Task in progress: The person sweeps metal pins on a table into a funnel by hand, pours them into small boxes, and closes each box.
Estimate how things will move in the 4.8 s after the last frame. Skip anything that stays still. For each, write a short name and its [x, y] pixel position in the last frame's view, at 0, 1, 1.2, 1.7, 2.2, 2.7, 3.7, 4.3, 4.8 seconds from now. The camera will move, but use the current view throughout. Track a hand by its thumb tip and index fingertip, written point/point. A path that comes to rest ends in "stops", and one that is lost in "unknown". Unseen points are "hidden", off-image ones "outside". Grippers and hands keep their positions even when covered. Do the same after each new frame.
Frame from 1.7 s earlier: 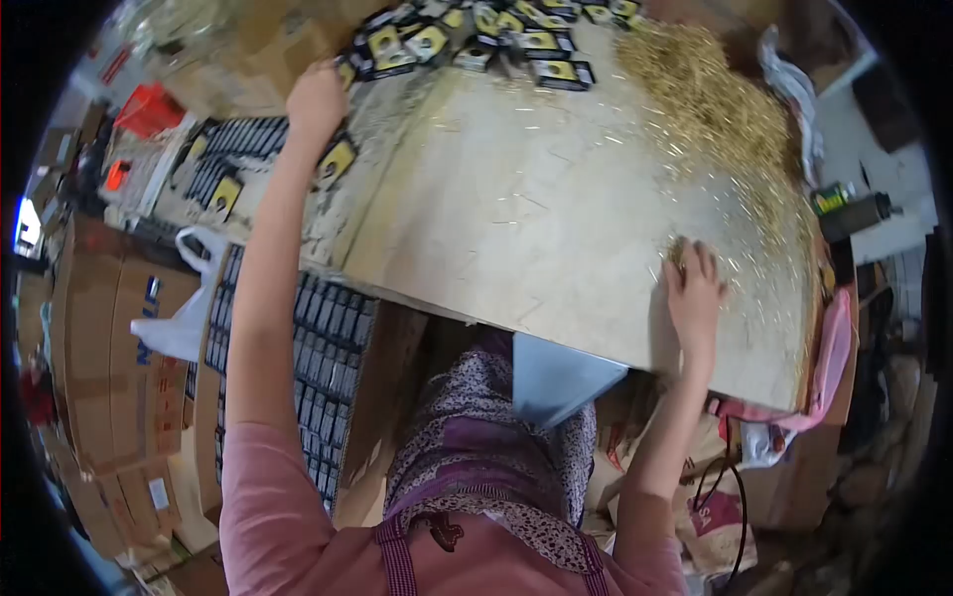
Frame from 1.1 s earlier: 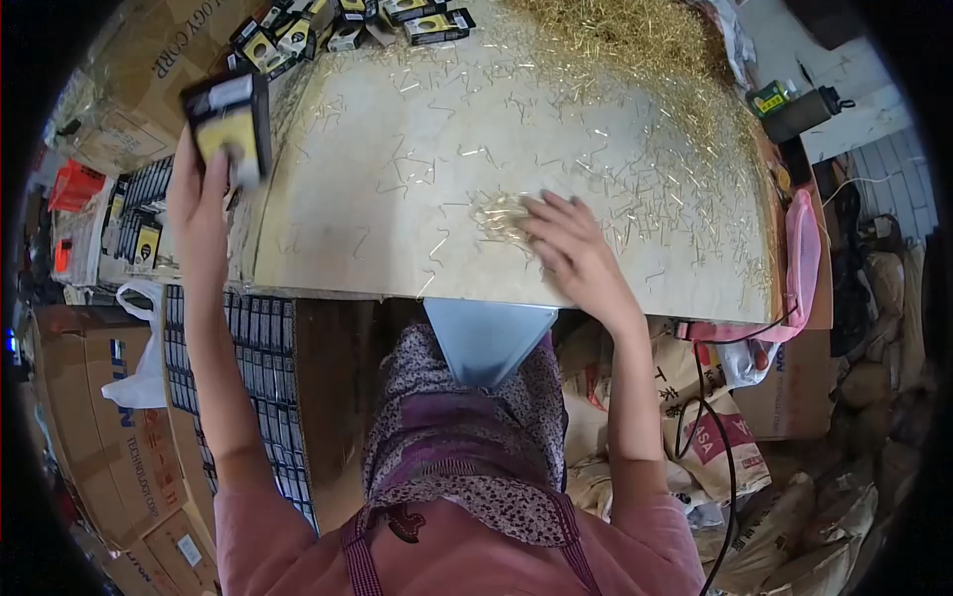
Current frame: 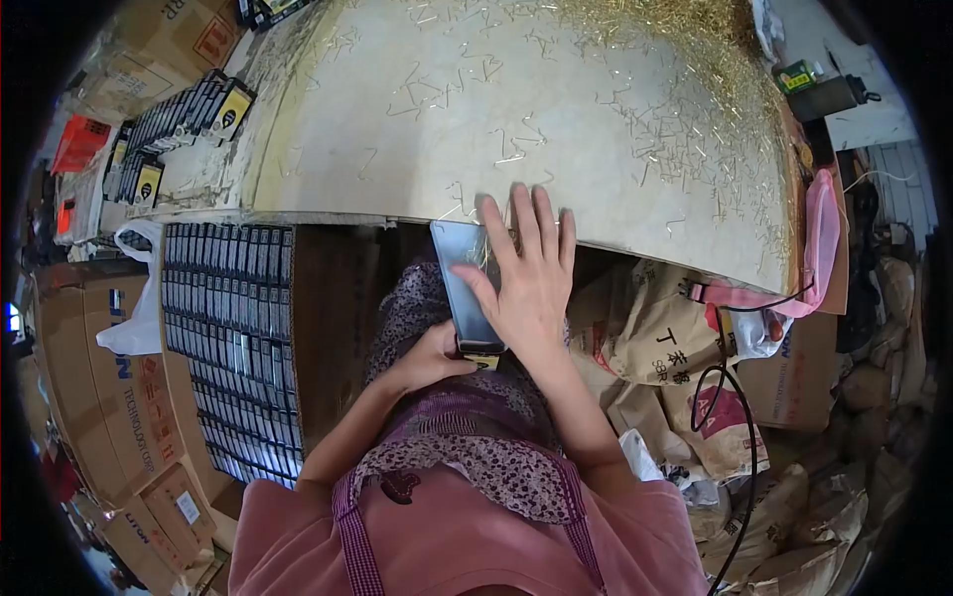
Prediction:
bunch of gold metal pins: [484, 250] [484, 335] [485, 334] hidden hidden hidden hidden hidden hidden
left hand: [500, 367]/[517, 332] [511, 348]/[518, 325] [494, 337]/[497, 326] [511, 353]/[522, 320] [500, 358]/[514, 313] [489, 360]/[504, 335] [490, 360]/[493, 325] [491, 364]/[499, 320] [486, 370]/[496, 343]
right hand: [497, 261]/[519, 209] [534, 349]/[543, 325] [535, 360]/[542, 336] [550, 307]/[546, 280] [510, 353]/[509, 331] [519, 355]/[517, 331] [535, 356]/[536, 341] [536, 349]/[536, 331] [522, 367]/[524, 340]

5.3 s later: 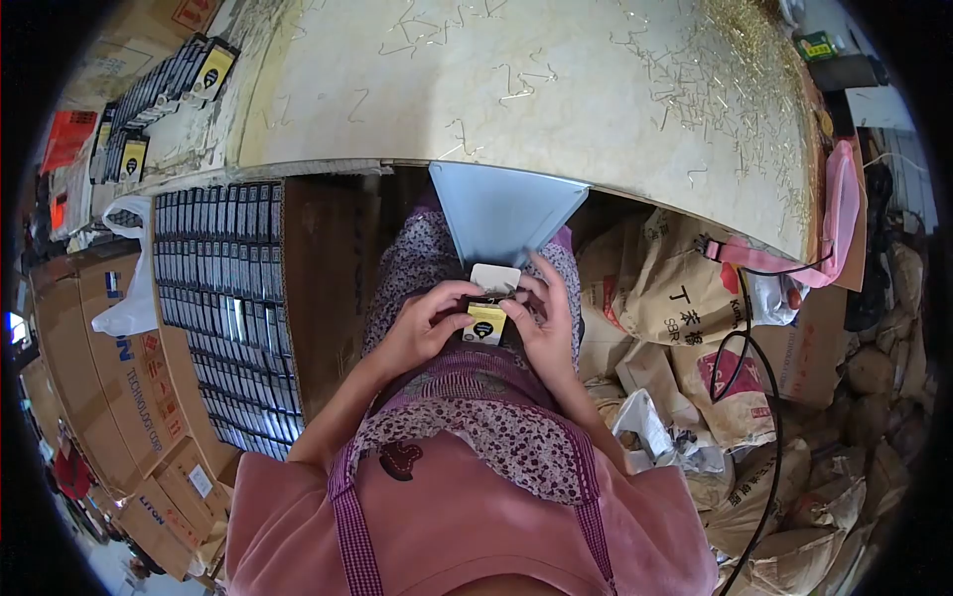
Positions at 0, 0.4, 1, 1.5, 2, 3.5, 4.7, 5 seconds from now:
small black and yellow box: [485, 319] [485, 325] [491, 327] [489, 338] [512, 351] [133, 151] stops
small black and yellow box: hidden hidden hidden hidden hidden outside [477, 292] [481, 306]
bunch of gold metal pins: hidden hidden hidden hidden hidden [604, 52] [525, 134] [506, 163]
left hand: [495, 326]/[506, 300] [492, 332]/[505, 302] [501, 333]/[514, 308] [512, 330]/[518, 305] [557, 331]/[552, 279] outside [495, 301]/[504, 272] [496, 317]/[510, 287]
right hand: [540, 302]/[540, 280] [536, 315]/[530, 296] [534, 308]/[533, 303] [533, 320]/[531, 313] [568, 316]/[554, 304] [617, 91]/[607, 71] [510, 180]/[533, 116] [496, 190]/[534, 133]

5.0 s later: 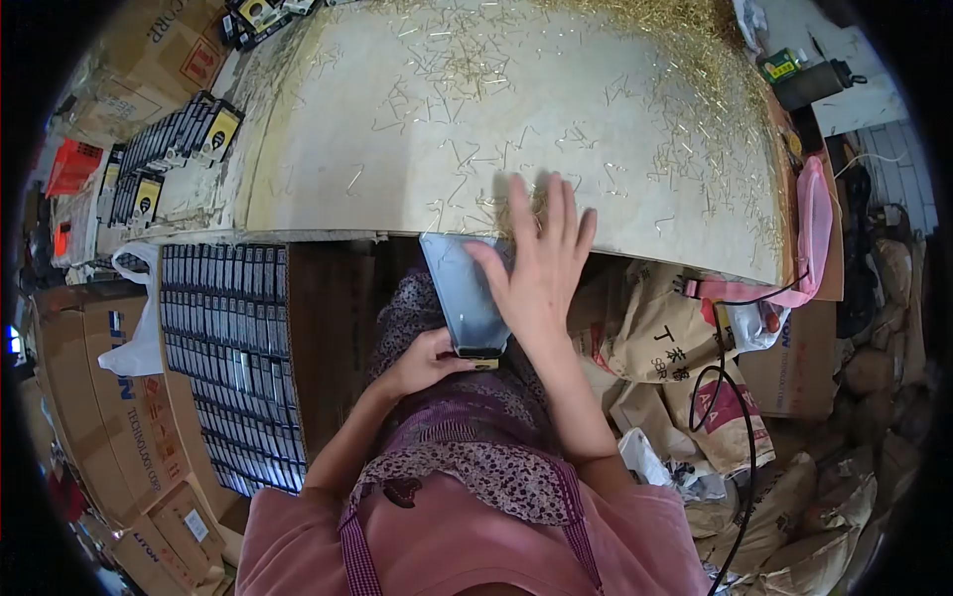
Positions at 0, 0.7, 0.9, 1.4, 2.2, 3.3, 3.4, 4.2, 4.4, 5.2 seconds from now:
small black and yellow box: [479, 359] [481, 362] [481, 364] [480, 366] [478, 356] [487, 348] [486, 350] [489, 376] stops
bunch of gold metal pins: [499, 223] [485, 334] [484, 337] hidden hidden hidden hidden hidden hidden hidden
left hand: [495, 369]/[507, 340] [502, 354]/[506, 324] [492, 344]/[493, 321] [498, 366]/[509, 324] [503, 365]/[512, 344] [498, 396]/[510, 347] [474, 364]/[481, 320] [499, 394]/[500, 334] [498, 397]/[504, 341] [503, 384]/[510, 363]
right hand: [490, 249]/[523, 194] [528, 355]/[535, 330] [521, 357]/[525, 329] [503, 362]/[501, 334] [520, 359]/[517, 345] [535, 357]/[530, 345] [534, 355]/[529, 341] [547, 360]/[540, 346] [543, 366]/[537, 354] [534, 362]/[530, 355]

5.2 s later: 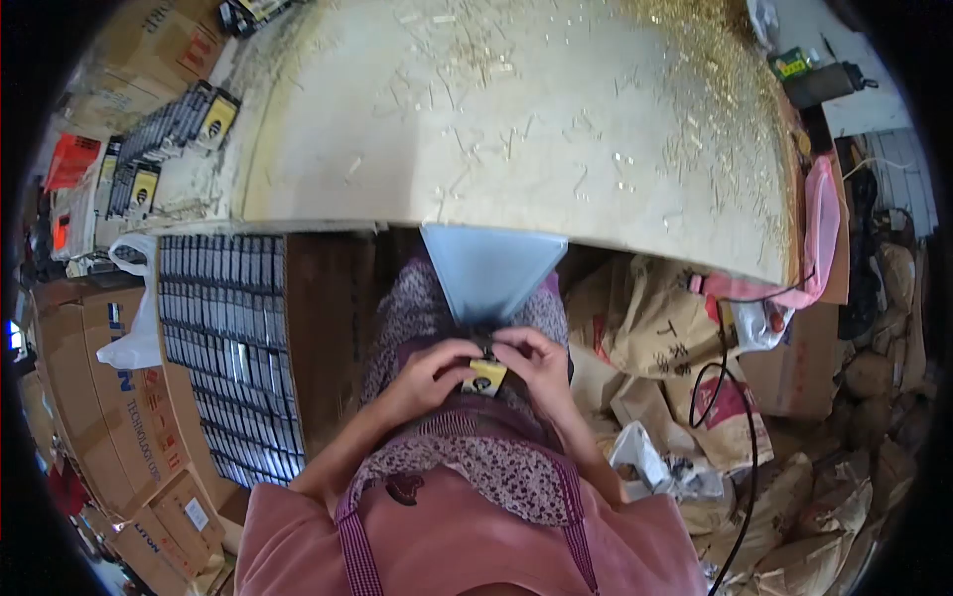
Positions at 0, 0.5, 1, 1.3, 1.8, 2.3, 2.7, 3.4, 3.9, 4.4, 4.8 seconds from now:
small black and yellow box: [484, 374] [471, 370] [164, 199] stops
small black and yellow box: hidden hidden hidden outside [309, 48] [402, 331] [471, 350] [477, 359] stops
bunch of gold metal pins: hidden hidden [480, 38] [544, 114] [527, 177] [489, 186] [481, 218] [484, 318] [484, 319] [482, 331] [486, 334]
left hand: [496, 376]/[503, 355] [491, 369]/[491, 336] [279, 56]/[261, 41] outside [288, 50]/[311, 33] [422, 352]/[432, 296] [494, 369]/[509, 341] [497, 359]/[507, 314] [500, 330]/[509, 314] stops
right hand: [527, 354]/[524, 347] [533, 358]/[526, 340] [496, 66]/[504, 34] [540, 125]/[559, 86] [608, 165]/[629, 132] [505, 218]/[514, 149] [465, 256]/[490, 194] [532, 328]/[535, 304] [526, 348]/[551, 310] [524, 360]/[534, 327] [530, 350]/[533, 329]

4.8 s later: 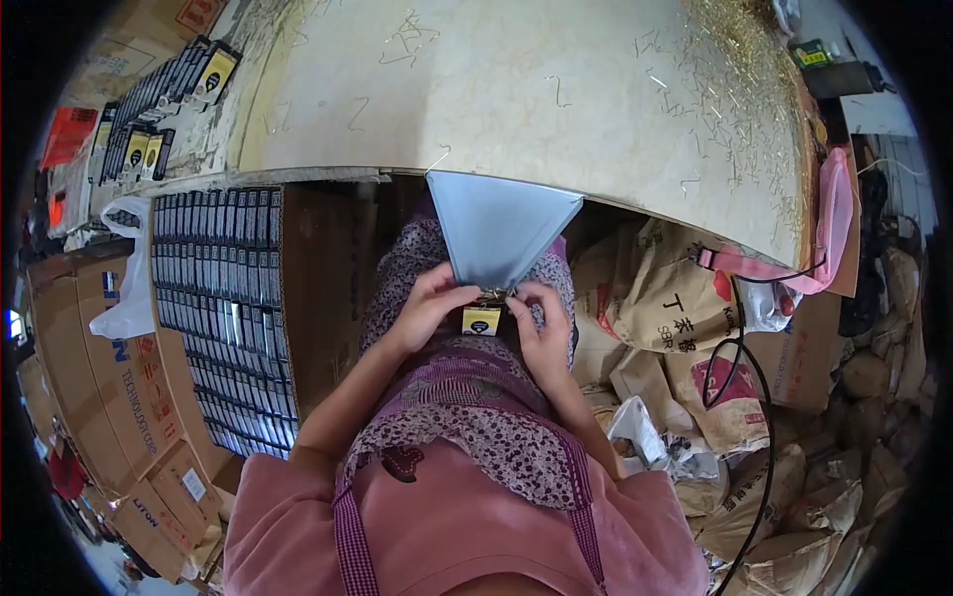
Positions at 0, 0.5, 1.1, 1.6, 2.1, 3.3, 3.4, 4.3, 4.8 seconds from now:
small black and yellow box: [481, 317] [478, 318] [484, 312] [481, 334] [485, 338] [174, 179] [168, 182] [151, 188] [151, 188]
left hand: [499, 294]/[511, 273] [492, 331]/[505, 311] [489, 327]/[495, 298] [491, 335]/[494, 304] [496, 341]/[504, 323] [183, 160]/[182, 166] [179, 160]/[184, 164] [376, 128]/[377, 95] [366, 120]/[357, 92]
right hand: [534, 313]/[538, 291] [526, 322]/[519, 296] [528, 336]/[519, 306] [535, 332]/[529, 308] [531, 320]/[528, 308] [408, 11]/outside outside [395, 87]/[374, 83] [413, 115]/[386, 101]

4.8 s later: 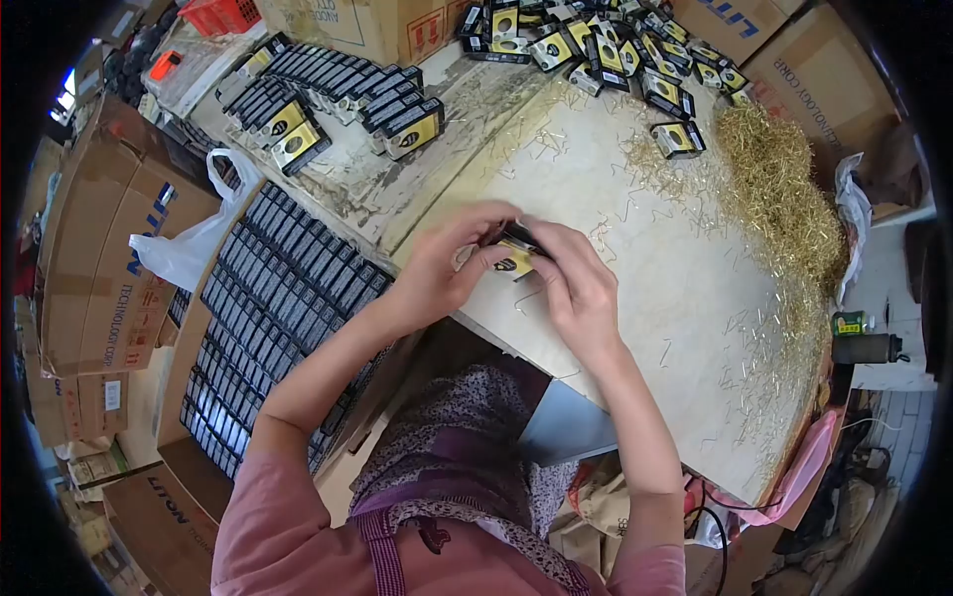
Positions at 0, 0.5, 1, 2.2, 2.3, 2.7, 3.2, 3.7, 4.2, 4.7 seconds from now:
small black and yellow box: [514, 253] [504, 256] [462, 241] [331, 123] stops
small black and yellow box: hidden hidden hidden hidden hidden [570, 74] [480, 422] [455, 418] [503, 432] [506, 452]
bunch of gold metal pins: [658, 168] [658, 168] [658, 168] [672, 289] [675, 291] [690, 299] [653, 298] [640, 318] [635, 357] [565, 417]
left hand: [528, 251]/[537, 222] [506, 261]/[517, 241] [481, 256]/[478, 226] [575, 68]/[570, 51] [577, 59]/[560, 45] [589, 93]/[569, 93] [500, 431]/[520, 395] [479, 419]/[494, 396] [516, 452]/[536, 434] [531, 456]/[545, 439]
right hand: [563, 271]/[553, 247] [554, 282]/[548, 257] [564, 266]/[583, 220] [656, 338]/[672, 305] [659, 345]/[677, 311] [675, 331]/[690, 304] [682, 334]/[685, 298] [610, 347]/[637, 309] [607, 406]/[633, 367] [571, 443]/[595, 424]

